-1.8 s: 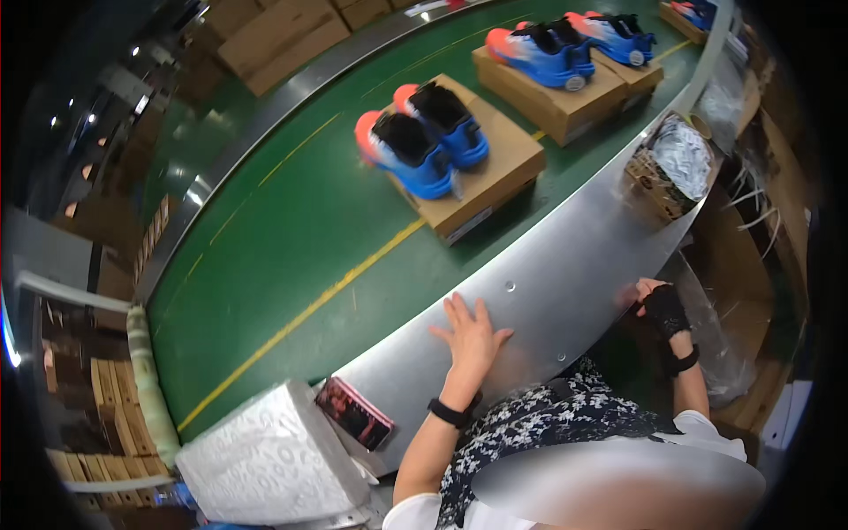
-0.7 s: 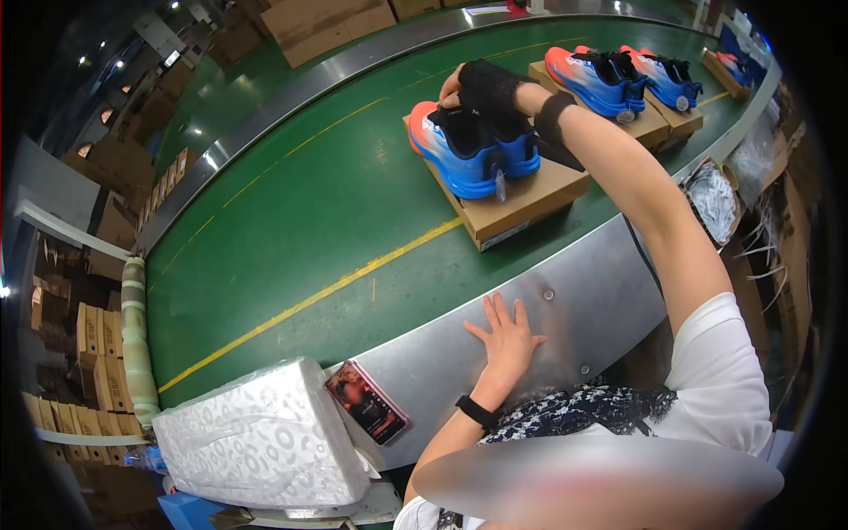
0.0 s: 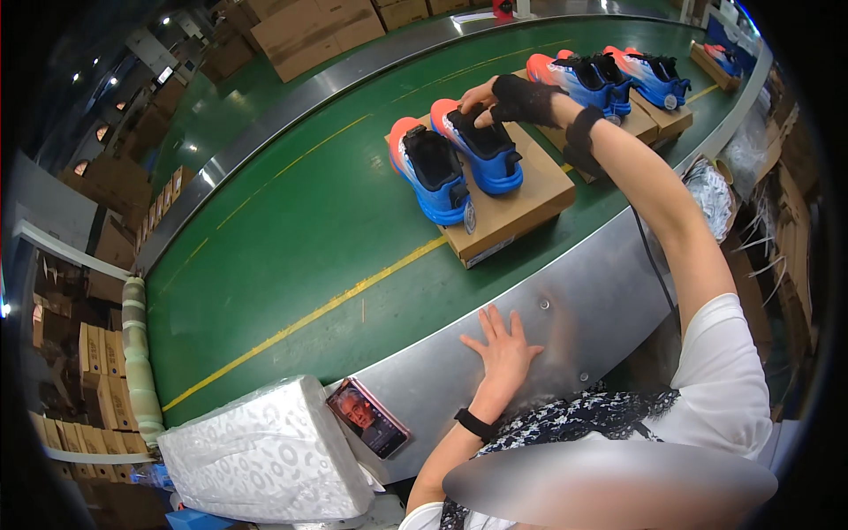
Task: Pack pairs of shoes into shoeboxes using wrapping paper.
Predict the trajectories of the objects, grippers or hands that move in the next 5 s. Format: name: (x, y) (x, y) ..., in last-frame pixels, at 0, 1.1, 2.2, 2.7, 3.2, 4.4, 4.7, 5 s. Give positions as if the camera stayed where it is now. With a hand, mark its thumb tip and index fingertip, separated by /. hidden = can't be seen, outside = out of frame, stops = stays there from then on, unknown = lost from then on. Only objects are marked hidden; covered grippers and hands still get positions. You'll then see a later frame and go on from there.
blue and orange sneaker: (429, 171) (421, 175) (539, 382) stops
blue and orange sneaker: (477, 144) (463, 143) (525, 333) stops
brown 361° kids shoebox: (497, 196) (497, 196) (457, 184) (395, 232) (389, 235) (496, 202) (492, 209) (483, 216)
small white desiccant packet: hidden hidden hidden hidden hidden hidden (692, 192) (585, 158)
left hand: (537, 348)/(512, 315) (540, 343)/(514, 308) (505, 332)/(502, 312) (466, 292)/(430, 263) (383, 316)/(369, 322) (494, 290)/(482, 286) (464, 322)/(456, 310) (489, 326)/(480, 313)
right hand: (483, 122)/(471, 115) (457, 167)/(440, 133) (455, 239)/(432, 223) (474, 219)/(468, 157) (537, 192)/(538, 195) (679, 209)/(680, 204) (698, 176)/(695, 173) (605, 134)/(592, 129)

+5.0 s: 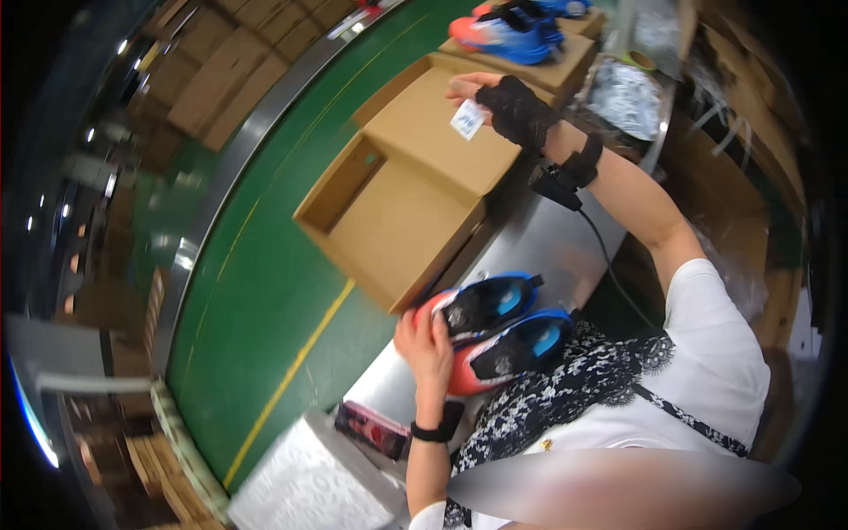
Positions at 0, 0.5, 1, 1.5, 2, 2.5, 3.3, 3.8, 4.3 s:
blue and orange sneaker: (510, 354) (510, 354) (510, 354) (510, 354) (510, 354) (510, 354) (510, 354) (510, 354) (482, 359)
brown 361° kids shoebox: (395, 219) (388, 219) (389, 214) (385, 216) (387, 218) (398, 291) stops
small white desiccant packet: (468, 119) (372, 228) (372, 228) (372, 228) (372, 228) hidden hidden hidden hidden
white patterned wrapping paper sheet: hidden hidden hidden hidden (192, 394) (320, 264) (421, 162) (407, 194) (391, 207)
left hand: (440, 317)/(429, 308) (417, 357)/(401, 342) (328, 478)/(306, 489) (300, 472)/(303, 479) (238, 395)/(222, 389) (288, 249)/(260, 232) (312, 307)/(312, 324) (318, 332)/(321, 326) (329, 328)/(336, 325)
right hand: (467, 89)/(458, 89) (465, 268)/(443, 253) (460, 266)/(448, 256) (436, 273)/(434, 268) (427, 312)/(390, 287) (329, 202)/(325, 185) (567, 82)/(562, 79) (584, 87)/(586, 74) (544, 340)/(544, 329)

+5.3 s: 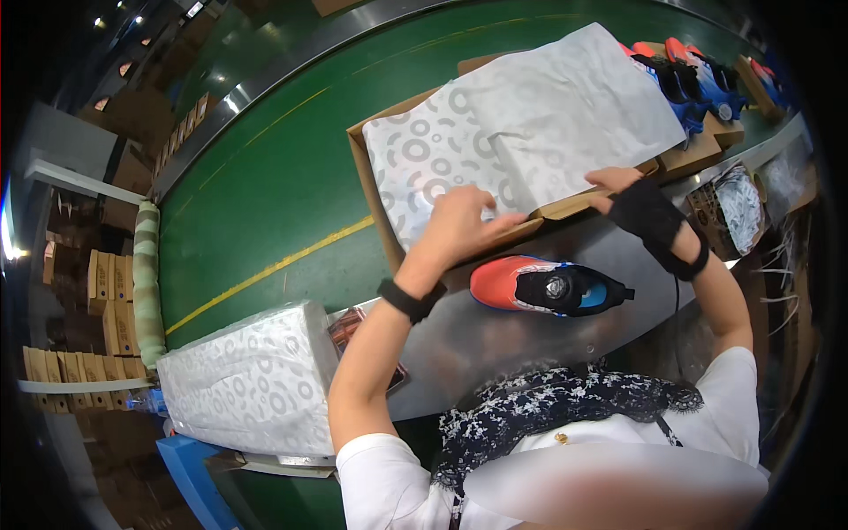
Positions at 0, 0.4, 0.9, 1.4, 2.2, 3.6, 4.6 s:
blue and orange sneaker: (549, 288) (552, 286) (448, 154) hidden hidden hidden hidden
brown 361° kids shoebox: (457, 179) (450, 183) (441, 184) (441, 168) (451, 166) (481, 207) (478, 212)
left hand: (519, 233)/(491, 221) (542, 314)/(534, 262) (441, 151)/(456, 166) (346, 210)/(361, 210) (403, 193)/(425, 186) (448, 199)/(458, 187) (446, 200)/(423, 186)
right hand: (595, 200)/(594, 180) (608, 258)/(600, 262) (571, 188)/(567, 187) (519, 207)/(492, 188) (530, 188)/(498, 172) (607, 213)/(586, 188) (594, 231)/(570, 213)

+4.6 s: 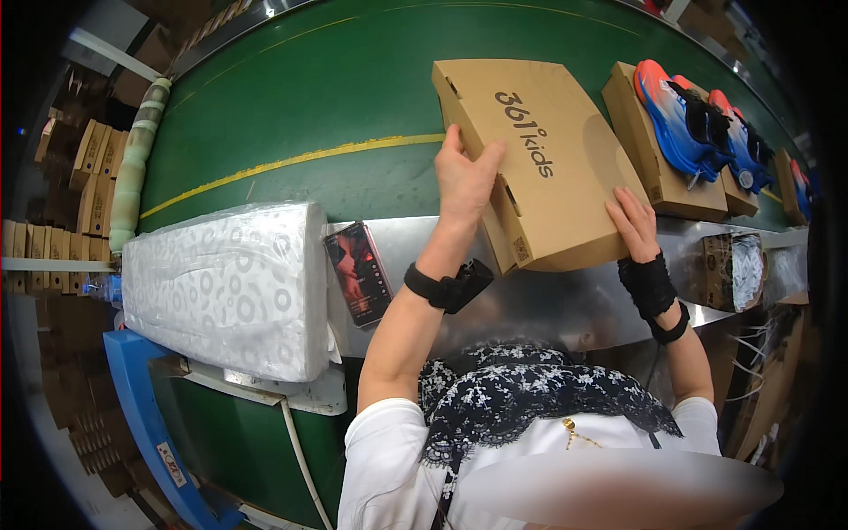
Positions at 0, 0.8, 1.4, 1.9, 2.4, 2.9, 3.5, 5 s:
brown 361° kids shoebox: (541, 162) (540, 163) (532, 168) (519, 171) (165, 342) (222, 456) hidden hidden
blue and orange sneaker: (676, 119) (676, 119) (676, 119) (676, 119) (676, 119) (676, 119) (676, 119) (532, 290)
blue and orange sneaker: (705, 119) (705, 119) (705, 119) (705, 119) (705, 119) (705, 119) (705, 119) (556, 229)
left hand: (505, 142)/(480, 123) (486, 119)/(476, 114) (468, 140)/(467, 144) (427, 155)/(438, 151) (180, 408)/(185, 386) (366, 225)/(338, 202) (536, 280)/(519, 218) (550, 225)/(531, 181)
right hand: (625, 230)/(611, 203) (623, 230)/(611, 207) (617, 232)/(596, 210) (630, 235)/(627, 206) (602, 275)/(604, 234) (601, 276)/(605, 237) (658, 185)/(673, 159) (587, 324)/(596, 292)

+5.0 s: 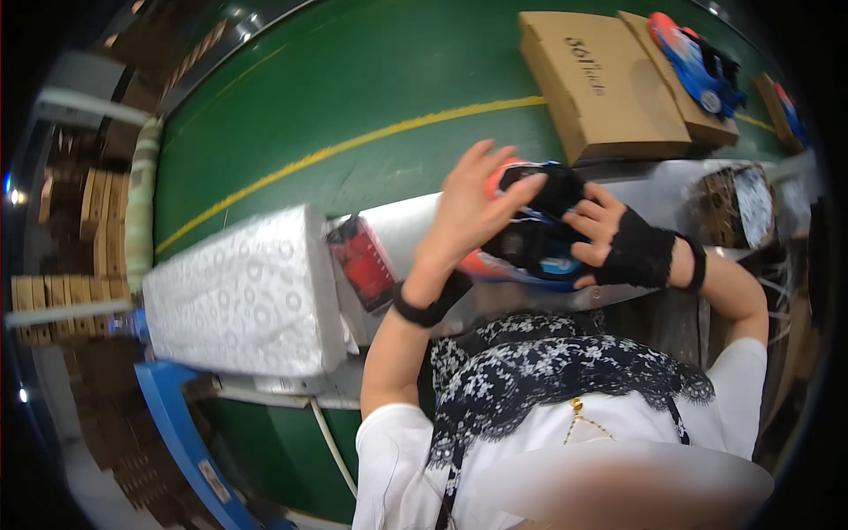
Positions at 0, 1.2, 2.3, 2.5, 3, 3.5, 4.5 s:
blue and orange sneaker: (537, 189) (555, 207) stops
brown 361° kids shoebox: (599, 86) (537, 88) (497, 75) (479, 82) (585, 95) (555, 92) (570, 86)
left hand: (529, 187)/(504, 146) (534, 143)/(492, 96) (413, 140)/(374, 129) (373, 147)/(368, 137) (473, 140)/(469, 125) (461, 146)/(463, 137) (278, 214)/(266, 211)
right hand: (591, 282)/(593, 247) (591, 121)/(599, 60) (652, 64)/(675, 30) (639, 100)/(649, 97) (705, 145)/(709, 144) (713, 196)/(713, 194) (529, 169)/(527, 165)

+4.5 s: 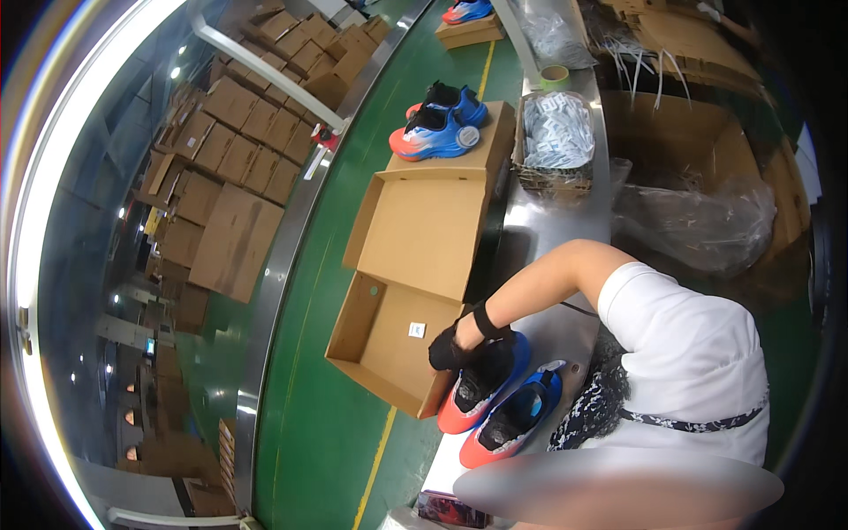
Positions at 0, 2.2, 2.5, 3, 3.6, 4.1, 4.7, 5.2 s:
blue and orange sneaker: (511, 420) (511, 420) (511, 420) (511, 420) (511, 420) (499, 426) (382, 368) hidden
brown 361° kids shoebox: (400, 329) (383, 405) stops
white patterned wrapping paper sheet: hidden (414, 325) (419, 336) (396, 348) (389, 327) (391, 317) (369, 330) (377, 313)
left hand: (378, 520)/(370, 523) (365, 437)/(336, 438) (363, 453)/(372, 458) (352, 468)/(350, 465) (396, 436)/(401, 430) (407, 421)/(412, 417) (333, 450)/(335, 440) (424, 378)/(414, 371)
right hand: (452, 377)/(453, 372) (457, 105)/(448, 95) (467, 124)/(453, 112) (396, 180)/(371, 152) (563, 383)/(552, 377) (536, 401)/(528, 396) (391, 370)/(398, 357) (438, 324)/(426, 306)

